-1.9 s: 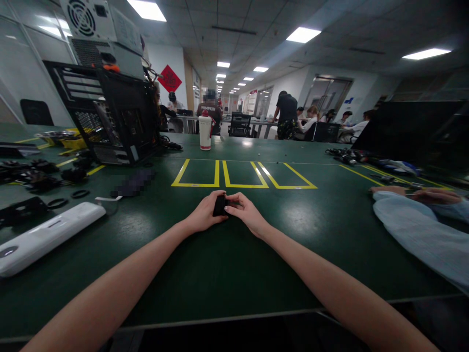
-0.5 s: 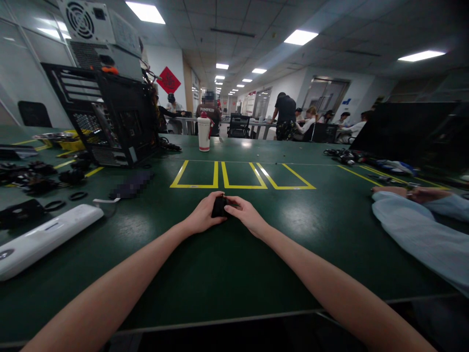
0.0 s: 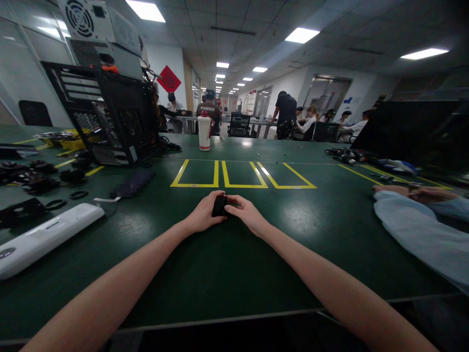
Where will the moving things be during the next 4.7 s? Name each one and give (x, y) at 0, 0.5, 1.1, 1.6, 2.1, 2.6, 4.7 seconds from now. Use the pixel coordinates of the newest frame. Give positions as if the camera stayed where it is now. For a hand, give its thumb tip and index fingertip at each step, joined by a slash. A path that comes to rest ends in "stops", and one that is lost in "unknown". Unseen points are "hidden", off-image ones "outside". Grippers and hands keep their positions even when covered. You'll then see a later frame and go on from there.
small black camera module: (219, 206) (219, 206) (219, 205) (219, 205) (219, 205) (218, 204) (73, 269)
left hand: (225, 218)/(225, 193) (225, 218)/(226, 193) (225, 218)/(226, 193) (225, 218)/(226, 193) (225, 218)/(226, 194) (223, 215)/(223, 192) (88, 271)/(100, 249)
right hand: (227, 208)/(225, 198) (227, 209)/(226, 199) (227, 211)/(227, 199) (227, 211)/(227, 199) (227, 212)/(228, 201) (228, 208)/(229, 198) (236, 324)/(227, 323)

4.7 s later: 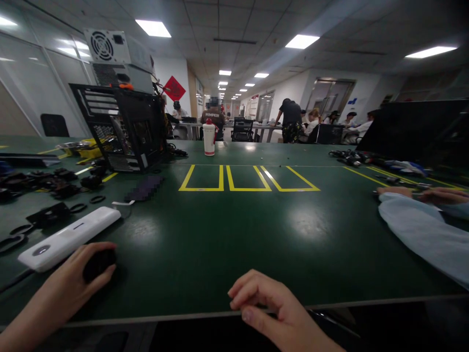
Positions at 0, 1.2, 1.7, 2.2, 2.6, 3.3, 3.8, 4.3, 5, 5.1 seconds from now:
small black camera module: (99, 264) (228, 200) (230, 205) (229, 207) stops
left hand: (111, 267)/(121, 247) (234, 205)/(233, 192) (235, 215)/(235, 192) (235, 217)/(234, 194) (234, 218)/(234, 195) stops
right hand: (243, 310)/(236, 310) (235, 204)/(231, 196) (235, 207)/(232, 198) (235, 206)/(233, 200) (235, 209)/(234, 202) (235, 206)/(235, 202) (235, 207)/(235, 202) (234, 211)/(232, 202) (234, 211)/(233, 203) (233, 216)/(234, 204)

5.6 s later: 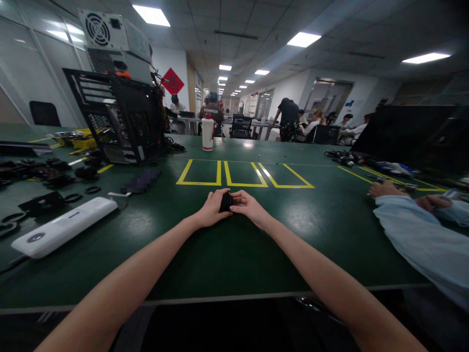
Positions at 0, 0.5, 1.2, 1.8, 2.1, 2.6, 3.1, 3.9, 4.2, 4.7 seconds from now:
left hand: (231, 213)/(231, 191) (230, 215)/(233, 193) (227, 220)/(229, 198) (227, 220)/(229, 197) (227, 220)/(229, 197) (227, 221)/(229, 198) (227, 219)/(229, 196) (225, 208)/(231, 186) stops

